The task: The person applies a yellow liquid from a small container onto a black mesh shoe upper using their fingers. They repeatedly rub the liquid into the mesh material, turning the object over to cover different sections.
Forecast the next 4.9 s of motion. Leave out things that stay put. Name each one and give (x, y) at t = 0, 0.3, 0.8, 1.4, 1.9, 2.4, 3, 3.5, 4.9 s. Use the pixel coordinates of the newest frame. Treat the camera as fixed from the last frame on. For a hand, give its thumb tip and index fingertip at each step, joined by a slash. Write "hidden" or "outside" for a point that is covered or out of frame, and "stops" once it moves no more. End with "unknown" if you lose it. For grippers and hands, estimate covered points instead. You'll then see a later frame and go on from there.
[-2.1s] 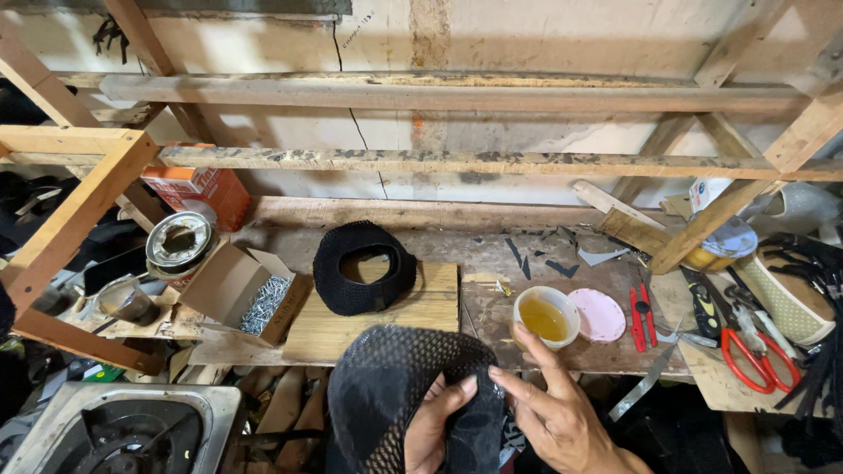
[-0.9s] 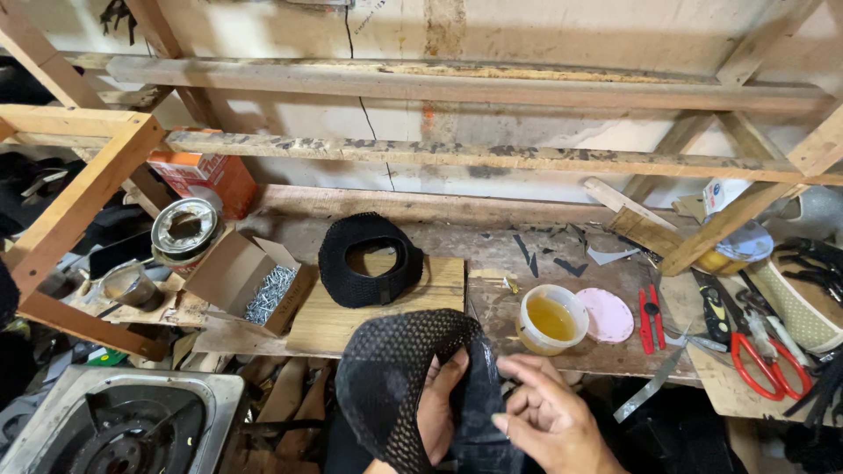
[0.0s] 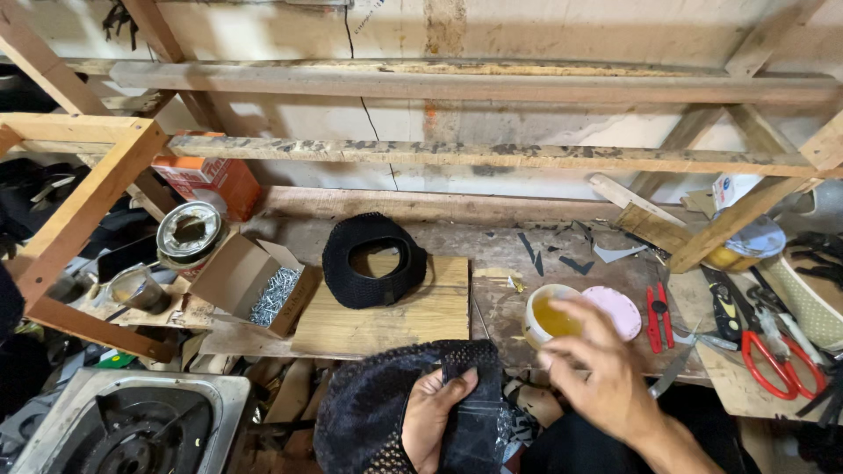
black mesh shoe upper: (395, 406) (397, 403) (455, 422) (494, 414) (426, 422) (393, 421) (457, 426) outside hidden
left hand: (475, 374)/(489, 370) (479, 387)/(497, 380) (483, 386)/(495, 377) (484, 403)/(497, 389) (484, 389)/(498, 375) (472, 370)/(485, 359) (506, 452)/(524, 424) (484, 413)/(501, 397) (384, 283)/(378, 276)
right hand: (546, 364)/(547, 353) (523, 392)/(500, 369) (536, 417)/(509, 410) (539, 411)/(531, 403) (551, 427)/(518, 414) (539, 437)/(540, 385) (559, 463)/(596, 412) outside (667, 428)/(689, 398)

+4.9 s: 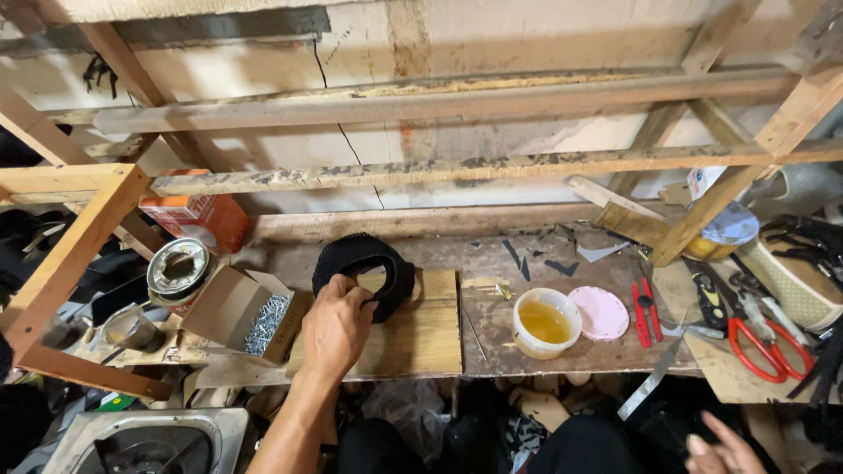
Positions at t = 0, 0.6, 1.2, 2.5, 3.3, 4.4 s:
black mesh shoe upper: (362, 274) (355, 268) (201, 262) (426, 420) (457, 426) (464, 418)
black mesh shoe upper: hidden (393, 347) (423, 298) (397, 282) stops
left hand: (374, 301)/(368, 295) (337, 253)/(328, 245) (157, 282)/(132, 270) (434, 391)/(439, 394) (446, 393)/(460, 377) (465, 388)/(466, 363)
right hand: (671, 422)/(690, 389) (556, 403)/(571, 358) (440, 325)/(439, 282) (527, 351)/(541, 320) (521, 404)/(496, 386) (509, 412)/(501, 353)

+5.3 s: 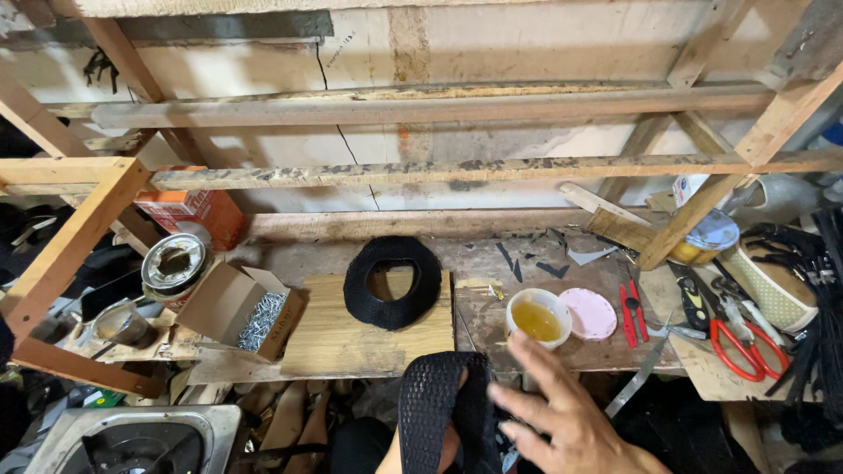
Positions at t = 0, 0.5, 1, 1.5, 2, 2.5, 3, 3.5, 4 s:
left hand: (450, 380)/(465, 373) (447, 381)/(462, 375) (449, 367)/(465, 362) (449, 363)/(462, 358) (451, 371)/(461, 367) (450, 365)/(463, 367) (452, 371)/(456, 377) (458, 380)/(462, 389) (449, 378)/(456, 388)
right hand: (510, 424)/(495, 388) (523, 413)/(492, 400) (502, 415)/(495, 364) (531, 354)/(533, 342) (524, 399)/(501, 384) (503, 415)/(492, 367) (530, 348)/(536, 317) (519, 401)/(493, 377) (526, 404)/(499, 387)

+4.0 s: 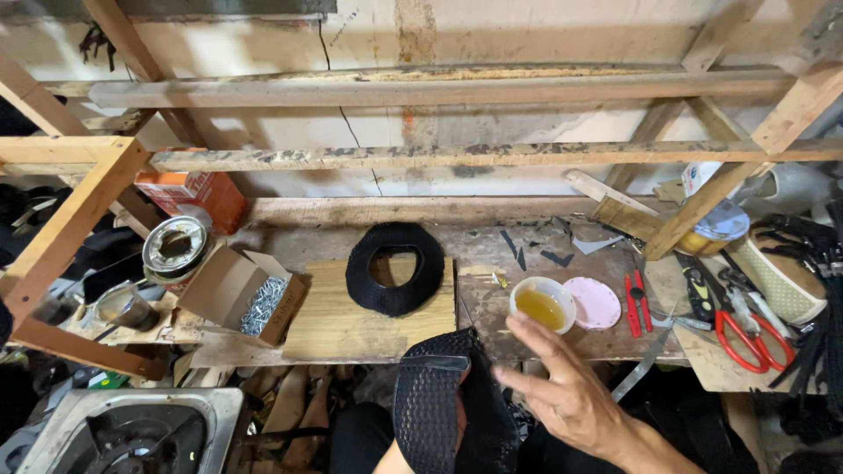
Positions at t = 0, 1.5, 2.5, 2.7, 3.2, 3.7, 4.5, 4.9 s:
black mesh shoe upper: (452, 402) (440, 404) (428, 404) (424, 401) (406, 398) (420, 398) (424, 407) (410, 399)
left hand: (450, 364)/(457, 374) (472, 398)/(488, 380) (454, 371)/(469, 359) (459, 385)/(472, 388) (436, 376)/(450, 376) (454, 385)/(477, 385) (440, 366)/(453, 383) (451, 388)/(465, 386)
right hand: (527, 392)/(501, 374) (523, 393)/(493, 372) (510, 415)/(499, 372) (513, 372)/(509, 343) (537, 357)/(540, 351) (523, 413)/(494, 399) (505, 419)/(497, 367) (522, 348)/(533, 310)

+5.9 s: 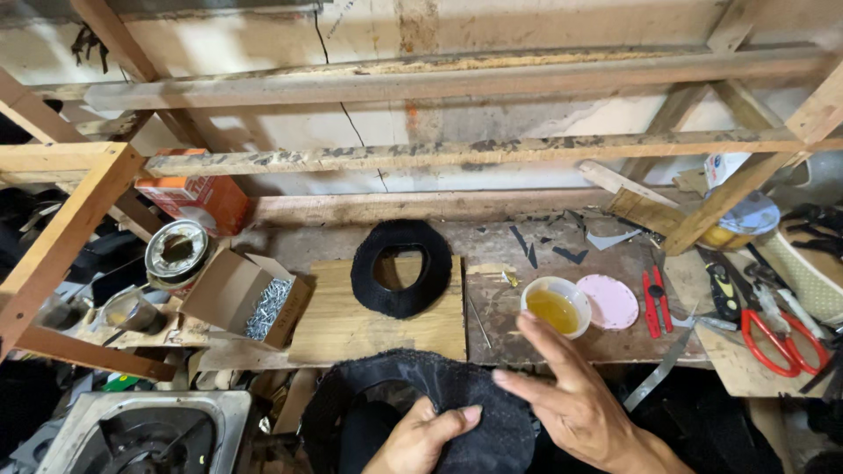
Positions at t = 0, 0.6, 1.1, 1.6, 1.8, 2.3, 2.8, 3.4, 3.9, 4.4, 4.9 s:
black mesh shoe upper: (424, 406) (459, 409) (452, 391) (446, 388) (447, 387) (448, 387) (458, 397) (477, 411) (465, 392) (464, 398) (460, 408)
left hand: (470, 411)/(485, 385) (459, 390)/(470, 378) (444, 362)/(458, 358) (435, 367)/(448, 353) (437, 361)/(451, 349) (444, 361)/(459, 356) (460, 387)/(481, 364) (480, 418)/(506, 387) (463, 384)/(471, 359) (467, 398)/(486, 361) (463, 410)/(489, 366)
right hand: (529, 385)/(496, 372) (522, 386)/(519, 334) (551, 347)/(559, 306) (549, 346)/(558, 306) (549, 346)/(558, 305) (535, 347)/(550, 301) (558, 380)/(551, 355) (538, 379)/(510, 360) (539, 354)/(549, 315) (536, 407)/(517, 370) (533, 405)/(512, 386)

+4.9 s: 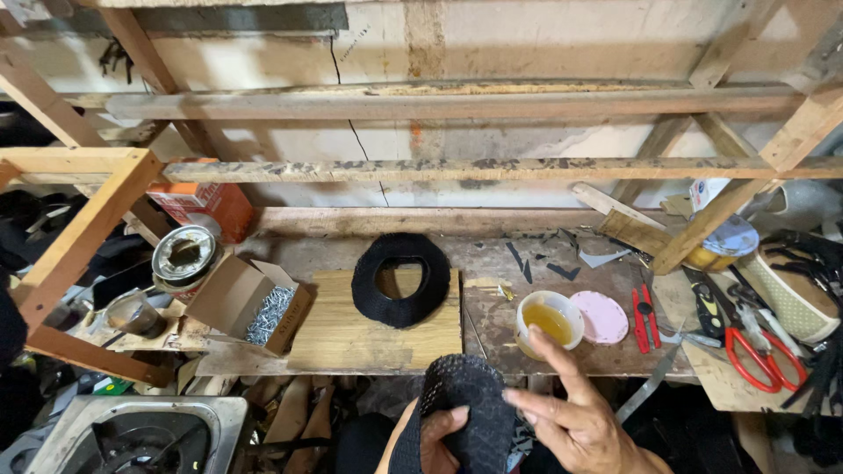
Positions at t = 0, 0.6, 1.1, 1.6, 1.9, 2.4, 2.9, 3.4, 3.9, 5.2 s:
black mesh shoe upper: (457, 415) (464, 402) (463, 398) (468, 404) (459, 404) (453, 395) (458, 398) (460, 400) (464, 400) (434, 394)
left hand: (460, 416)/(485, 375) (464, 394)/(472, 368) (467, 388)/(466, 380) (474, 409)/(490, 383) (467, 409)/(479, 382) (456, 387)/(463, 368) (459, 387)/(460, 370) (473, 399)/(486, 375) (471, 396)/(473, 366) (462, 392)/(473, 404)
right hand: (527, 415)/(508, 395) (515, 418)/(511, 372) (532, 357)/(546, 335) (527, 405)/(504, 378) (534, 400)/(516, 382) (516, 427)/(506, 379) (531, 361)/(542, 326) (526, 419)/(505, 388) (534, 406)/(511, 389) (548, 360)/(554, 351)

